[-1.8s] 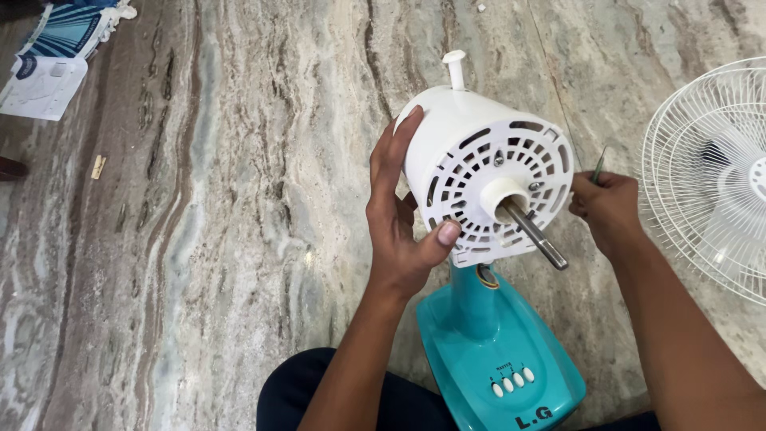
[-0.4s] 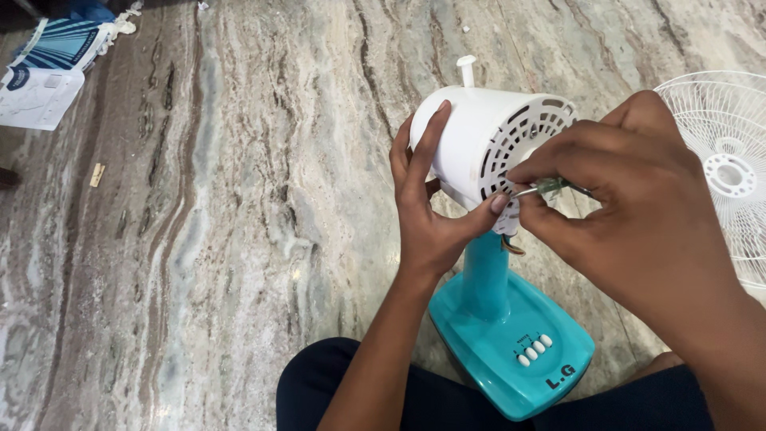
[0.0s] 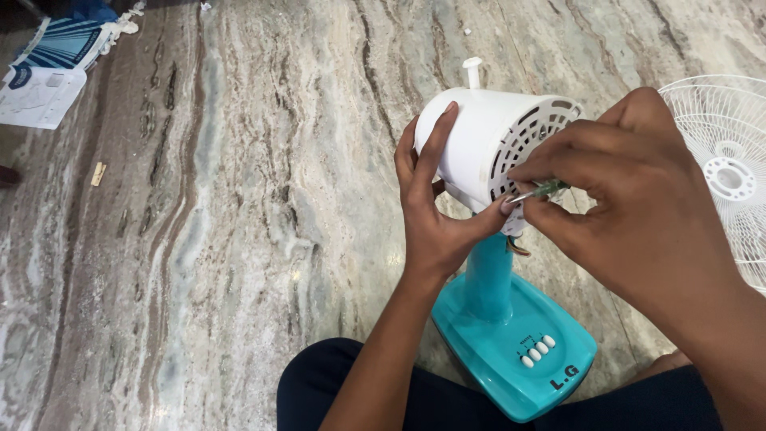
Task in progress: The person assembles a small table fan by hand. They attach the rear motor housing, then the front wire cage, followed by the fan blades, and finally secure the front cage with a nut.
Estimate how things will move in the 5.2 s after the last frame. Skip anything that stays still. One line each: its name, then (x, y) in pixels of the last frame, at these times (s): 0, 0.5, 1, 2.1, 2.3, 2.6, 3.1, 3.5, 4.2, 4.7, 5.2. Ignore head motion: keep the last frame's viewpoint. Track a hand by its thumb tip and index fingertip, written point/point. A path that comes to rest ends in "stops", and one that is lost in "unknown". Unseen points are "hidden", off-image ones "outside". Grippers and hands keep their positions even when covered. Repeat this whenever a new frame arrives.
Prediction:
green screwdriver: (547, 189) (537, 175) (560, 133) (588, 197) (585, 197) (582, 202) (585, 202) (588, 198) (571, 200) (573, 213) (732, 170)
right hand: (530, 205)/(526, 178) (538, 196)/(524, 170) (542, 182)/(560, 157) (580, 221)/(582, 184) (575, 218)/(577, 182) (577, 218)/(580, 183) (573, 213)/(575, 183) (575, 210)/(578, 184) (578, 216)/(590, 198) (569, 247)/(569, 207) (718, 186)/(711, 156)

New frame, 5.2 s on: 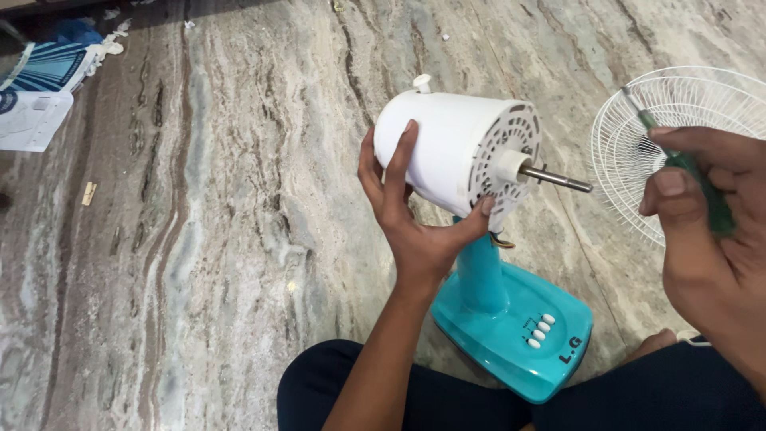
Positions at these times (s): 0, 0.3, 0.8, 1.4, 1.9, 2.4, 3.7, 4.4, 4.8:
teal table fan with white motor housing: (467, 194) (446, 175) (452, 170) (480, 185) (471, 184) (472, 187) (473, 186) (470, 190) (464, 191)
green screwdriver: (676, 158) (630, 177) (596, 148) (554, 174) (551, 172) (547, 176) (543, 187) stops
left hand: (489, 201)/(414, 134) (480, 197)/(414, 131) (500, 194)/(404, 147) (440, 234)/(468, 59) (445, 204)/(490, 95) (448, 204)/(489, 98) (453, 198)/(500, 98) (452, 199)/(498, 95) (447, 198)/(502, 101)
right hand: (664, 174)/(657, 146) (618, 190)/(597, 176) (573, 177)/(597, 149) (547, 187)/(548, 164) (542, 185)/(542, 164) (538, 186)/(536, 169) (538, 198)/(530, 188) (536, 191)/(529, 179) (532, 195)/(526, 181)

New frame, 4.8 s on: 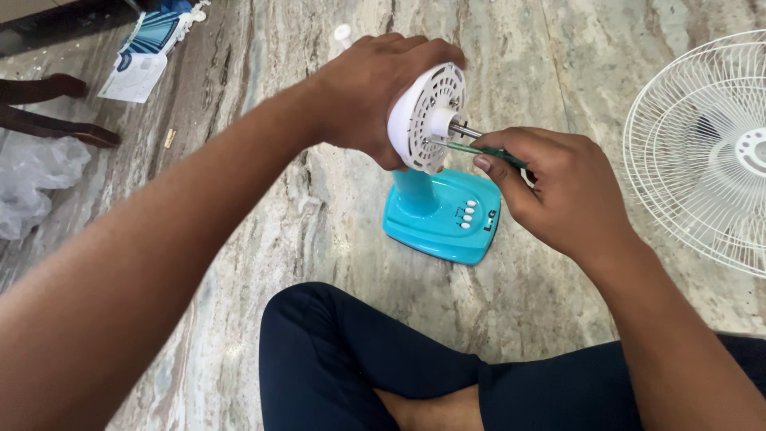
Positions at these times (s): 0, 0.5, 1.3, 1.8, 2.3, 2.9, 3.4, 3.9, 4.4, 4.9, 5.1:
green screwdriver: (488, 152) (479, 159) (479, 158) (485, 161) (466, 165) (464, 166) (462, 164) (471, 162) stops
left hand: (410, 163)/(458, 63) (404, 164)/(460, 68) (409, 163)/(462, 67) (407, 165)/(460, 65) (415, 169)/(455, 63) (420, 174)/(462, 65) (416, 172)/(461, 68) (416, 177)/(460, 69) stops
right hand: (478, 163)/(478, 149) (470, 169)/(471, 154) (468, 170)/(466, 157) (481, 166)/(483, 162) (442, 162)/(444, 140) (442, 170)/(451, 153) (443, 173)/(450, 151) (452, 166)/(463, 150) (450, 166)/(459, 149) (447, 175)/(458, 155) (446, 172)/(455, 156)

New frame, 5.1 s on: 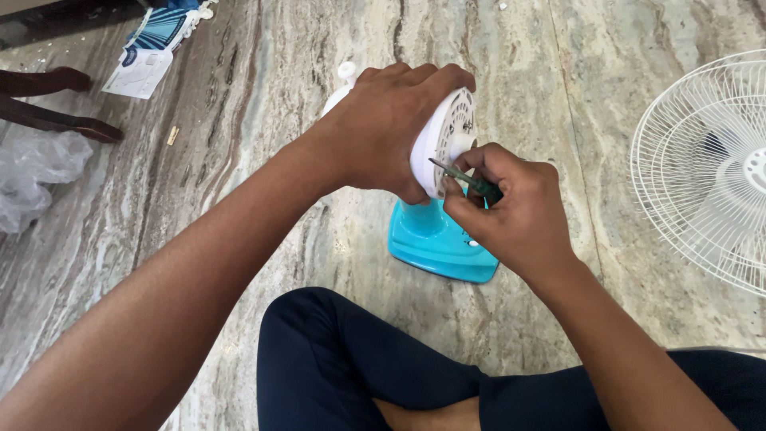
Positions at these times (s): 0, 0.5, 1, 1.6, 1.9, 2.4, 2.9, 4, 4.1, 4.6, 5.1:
green screwdriver: (472, 181) (462, 181) (468, 193) (501, 183) (498, 184) (498, 185) (488, 188) (483, 186) (482, 187) (483, 186) (479, 202)
right hand: (448, 189)/(458, 173) (450, 186)/(453, 171) (444, 198)/(450, 175) (493, 193)/(491, 174) (488, 193)/(486, 176) (488, 190)/(485, 175) (486, 190)/(479, 186) (477, 186)/(477, 186) (475, 186)/(469, 195) (471, 190)/(476, 179) (479, 183)/(468, 206)

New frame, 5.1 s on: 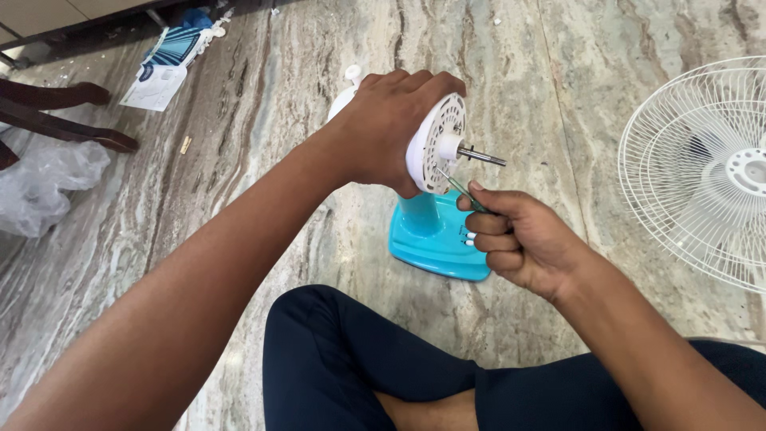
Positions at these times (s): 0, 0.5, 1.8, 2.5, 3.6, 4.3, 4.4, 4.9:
teal table fan with white motor housing: (427, 177) (417, 160) (415, 150) (415, 152) (436, 164) stops
green screwdriver: (475, 202) (611, 129) (473, 183) (506, 128) (546, 165) (510, 178) (509, 174) (507, 170)
left hand: (413, 191)/(457, 95) (398, 172)/(450, 79) (434, 139)/(373, 91) (440, 176)/(412, 155) (437, 206)/(443, 237) (517, 67)/(468, 64) (520, 68)/(467, 65) (521, 60)/(464, 70)
right hand: (475, 184)/(465, 206) (578, 129)/(585, 156) (468, 187)/(471, 181) (483, 136)/(484, 135) (530, 178)/(518, 163) (496, 181)/(494, 163) (494, 175)/(492, 155) (493, 170)/(493, 151)

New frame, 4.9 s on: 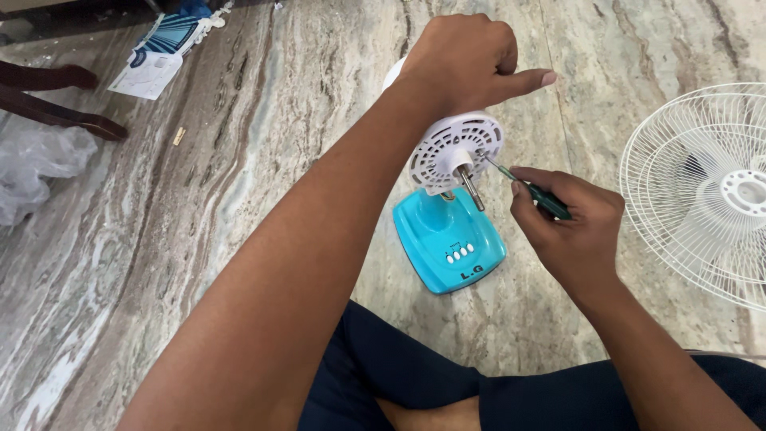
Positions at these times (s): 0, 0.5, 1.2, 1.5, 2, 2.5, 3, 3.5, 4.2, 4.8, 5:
green screwdriver: (531, 189) (526, 188) (513, 181) (512, 179) (508, 181) (510, 181) (511, 180) (511, 177) (509, 184) (497, 198) (537, 211)
left hand: (550, 82)/(487, 86) (553, 80)/(484, 89) (557, 81)/(484, 90) (562, 83)/(481, 86) (564, 82)/(486, 82) (565, 82)/(482, 85) (564, 79)/(478, 85) (565, 79)/(477, 86) (567, 79)/(480, 86) (564, 71)/(478, 86) outside/(468, 33)
right hand: (517, 188)/(519, 170) (512, 184)/(509, 170) (505, 186)/(510, 173) (504, 184)/(509, 182) (505, 184)/(505, 170) (501, 179)/(494, 182) (506, 182)/(513, 179) (505, 177)/(492, 186) (502, 181)/(503, 171) (497, 182)/(487, 203) (516, 176)/(515, 198)

